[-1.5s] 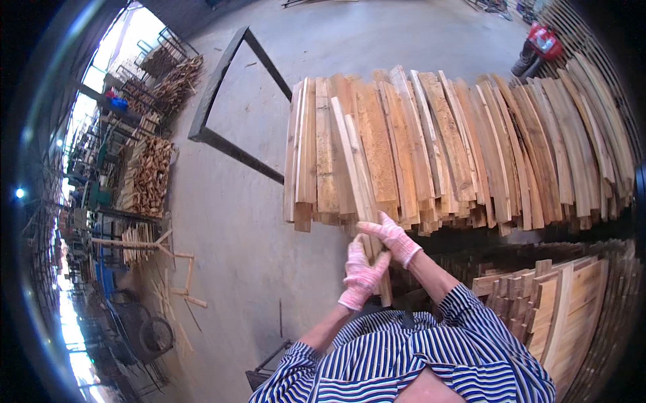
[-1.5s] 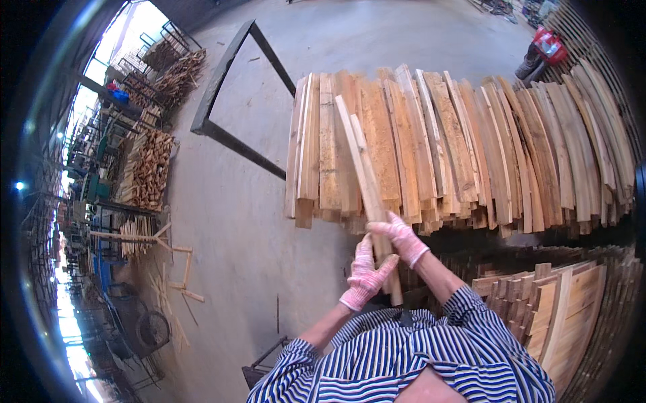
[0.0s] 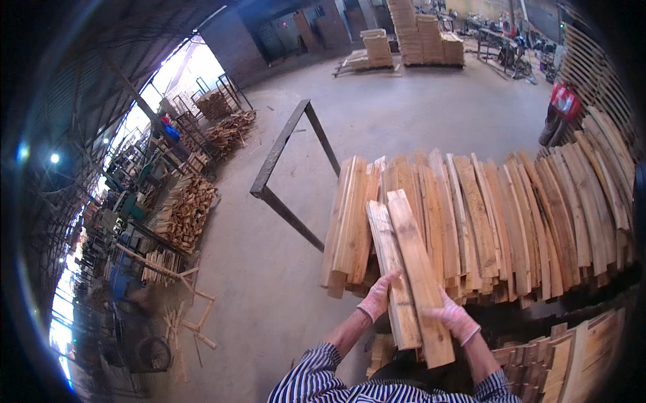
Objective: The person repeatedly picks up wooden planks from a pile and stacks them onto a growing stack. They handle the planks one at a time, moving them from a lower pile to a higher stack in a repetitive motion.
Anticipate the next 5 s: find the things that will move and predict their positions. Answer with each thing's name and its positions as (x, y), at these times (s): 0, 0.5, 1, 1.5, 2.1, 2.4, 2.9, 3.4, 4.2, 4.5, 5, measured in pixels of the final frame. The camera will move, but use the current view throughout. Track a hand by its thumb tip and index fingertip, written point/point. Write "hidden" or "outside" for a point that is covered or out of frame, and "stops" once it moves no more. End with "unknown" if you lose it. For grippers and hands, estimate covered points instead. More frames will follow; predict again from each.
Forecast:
bundle of wooden planks: (409, 274) (545, 232) hidden hidden hidden hidden hidden hidden hidden hidden hidden
wooden plank: hidden hidden hidden hidden (580, 374) (581, 368) (584, 358) (583, 342) (585, 334) stops
wooden plank: hidden hidden hidden hidden hidden hidden hidden (570, 373) (571, 359) stops
left hand: (397, 270)/(408, 272) (499, 285)/(495, 262) unknown
right hand: (431, 308)/(432, 288) (533, 323)/(553, 273) unknown

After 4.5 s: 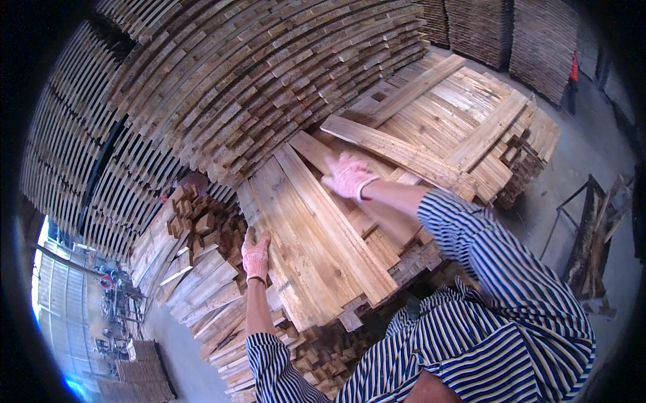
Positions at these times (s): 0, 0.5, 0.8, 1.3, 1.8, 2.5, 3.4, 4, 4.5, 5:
bundle of wooden planks: hidden hidden hidden hidden outside outside outside outside (307, 262) (344, 213)
wooden plank: (273, 260) (271, 262) (266, 284) stops
wooden plank: hidden hidden hidden hidden hidden hidden hidden hidden (368, 196) (365, 163)
left hand: (261, 240)/(247, 234) (255, 242)/(263, 255) (260, 251)/(263, 249) (278, 361)/(271, 378) outside (344, 402)/outside outside outside/(246, 400) (258, 247)/(281, 230) (304, 189)/(320, 184)
right hand: (322, 181)/(332, 166) (338, 168)/(344, 152) (324, 182)/(328, 165) (326, 165)/(317, 143) (297, 264)/(267, 233) outside outside outside/(247, 394) (357, 204)/(356, 170) (336, 198)/(339, 171)

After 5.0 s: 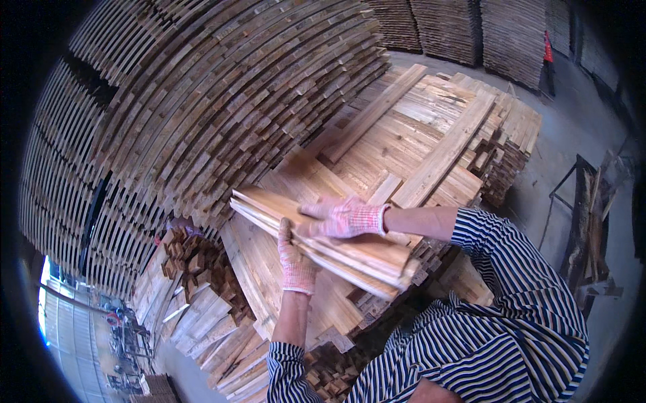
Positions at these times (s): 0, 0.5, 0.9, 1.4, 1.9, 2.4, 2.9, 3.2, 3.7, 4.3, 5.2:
bundle of wooden planks: (323, 240) (343, 219) (348, 207) (348, 162) hidden hidden hidden hidden hidden hidden hidden
left hand: (284, 220)/(301, 213) (305, 192)/(330, 189) (315, 182)/(335, 178) (345, 162)/(357, 161) (398, 195)/(364, 169) outside outside outside outside outside outside
right hand: (311, 229)/(315, 200) (350, 185)/(353, 169) (367, 168)/(368, 141) (357, 177)/(352, 149) (390, 137)/(386, 125) (320, 192)/(301, 165) outside outside outside outside outside

